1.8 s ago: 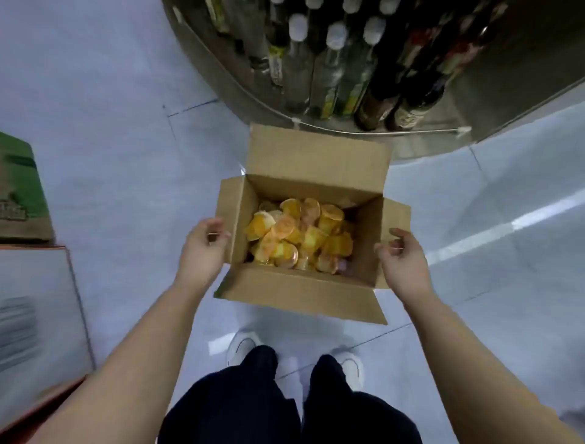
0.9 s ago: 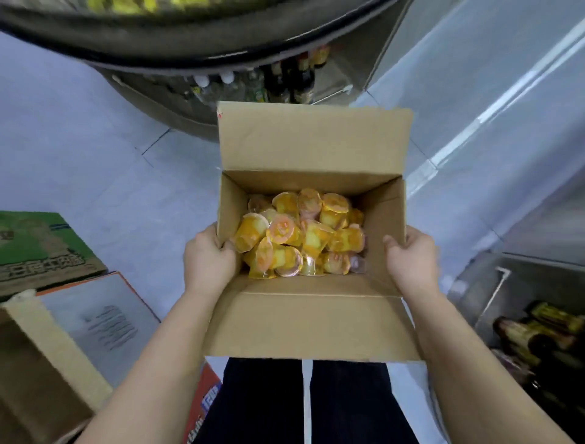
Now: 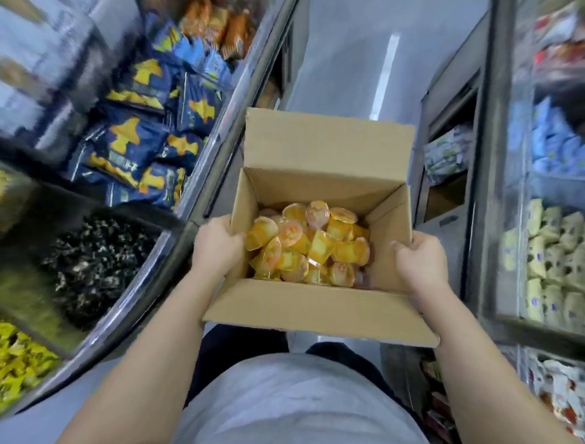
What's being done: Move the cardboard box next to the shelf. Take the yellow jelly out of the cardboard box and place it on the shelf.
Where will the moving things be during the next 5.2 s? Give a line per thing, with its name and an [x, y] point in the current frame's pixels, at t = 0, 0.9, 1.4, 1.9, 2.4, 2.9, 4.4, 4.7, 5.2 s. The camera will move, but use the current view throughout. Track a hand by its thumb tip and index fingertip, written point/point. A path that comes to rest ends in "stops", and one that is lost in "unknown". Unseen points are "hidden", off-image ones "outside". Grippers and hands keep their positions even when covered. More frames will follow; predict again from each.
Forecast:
open cardboard box: [322, 233] outside outside outside outside outside outside outside outside
left hand: [240, 232]/[243, 236] outside outside outside outside outside outside outside outside
right hand: [397, 240]/[396, 246] outside outside outside outside outside outside outside outside

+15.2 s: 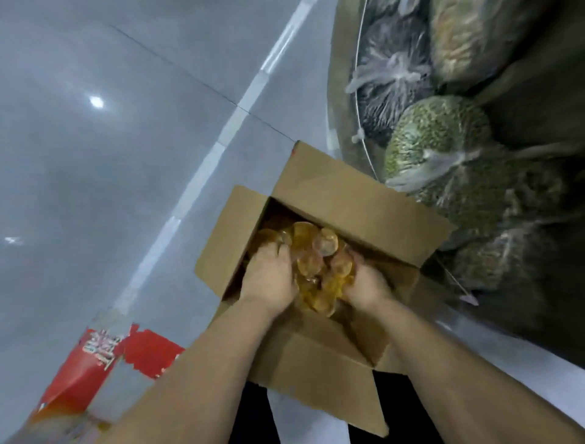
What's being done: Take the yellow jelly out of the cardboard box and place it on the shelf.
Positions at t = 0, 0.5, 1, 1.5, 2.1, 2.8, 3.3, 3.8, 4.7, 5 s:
left hand: [294, 268]/[285, 247] [302, 243]/[297, 230] [303, 259]/[296, 241] unknown
right hand: [335, 278]/[340, 265] [320, 268]/[333, 246] [338, 285]/[348, 266] unknown

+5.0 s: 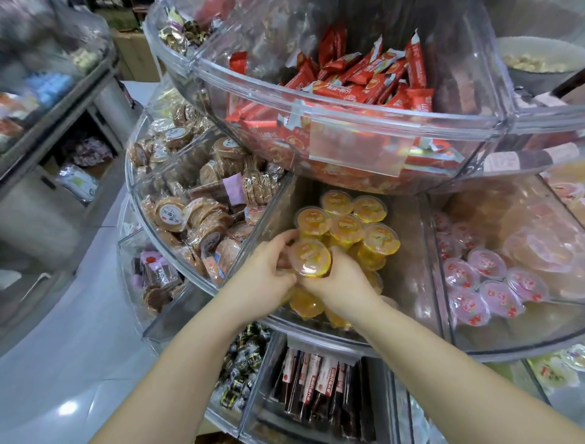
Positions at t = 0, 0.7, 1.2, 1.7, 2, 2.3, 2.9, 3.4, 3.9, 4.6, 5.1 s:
yellow jelly cup: [310, 258] [296, 244] [291, 239] stops
yellow jelly cup: hidden hidden hidden hidden hidden hidden outside outside [162, 413] [320, 263] [338, 264]
yellow jelly cup: hidden hidden hidden hidden outside outside outside outside [246, 395] [371, 283] [377, 277]
left hand: [295, 275]/[300, 229] [277, 273]/[288, 224] [278, 271]/[278, 214] [138, 399]/[122, 390] outside outside outside outside [205, 430]/[168, 375] [337, 294]/[331, 242] [346, 294]/[343, 244]
right hand: [285, 277]/[303, 256] [284, 260]/[293, 245] [293, 270]/[306, 252] outside/[129, 441] outside outside outside outside [232, 415]/[252, 348] [343, 299]/[368, 269] [362, 285]/[380, 263]

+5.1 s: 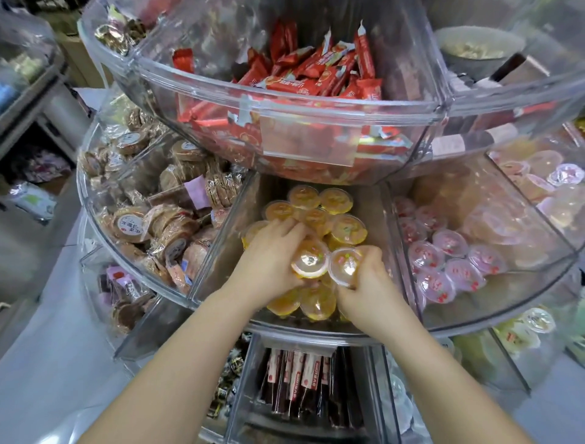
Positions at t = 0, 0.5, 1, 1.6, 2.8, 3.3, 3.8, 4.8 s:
yellow jelly cup: [309, 258] [305, 253] [303, 249] [296, 249] stops
yellow jelly cup: [346, 266] [343, 260] [342, 255] [337, 260] stops
yellow jelly cup: hidden hidden hidden hidden hidden outside outside [258, 281]
yellow jelly cup: hidden hidden hidden hidden hidden outside outside [294, 286]
left hand: [319, 287]/[312, 237] [304, 272]/[308, 227] [298, 268]/[308, 233] [243, 275]/[240, 251] outside outside outside [251, 288]/[271, 253]
right hand: [333, 277]/[349, 253] [323, 272]/[346, 254] [331, 266]/[350, 255] [301, 289]/[309, 248] outside outside outside [306, 294]/[265, 258]

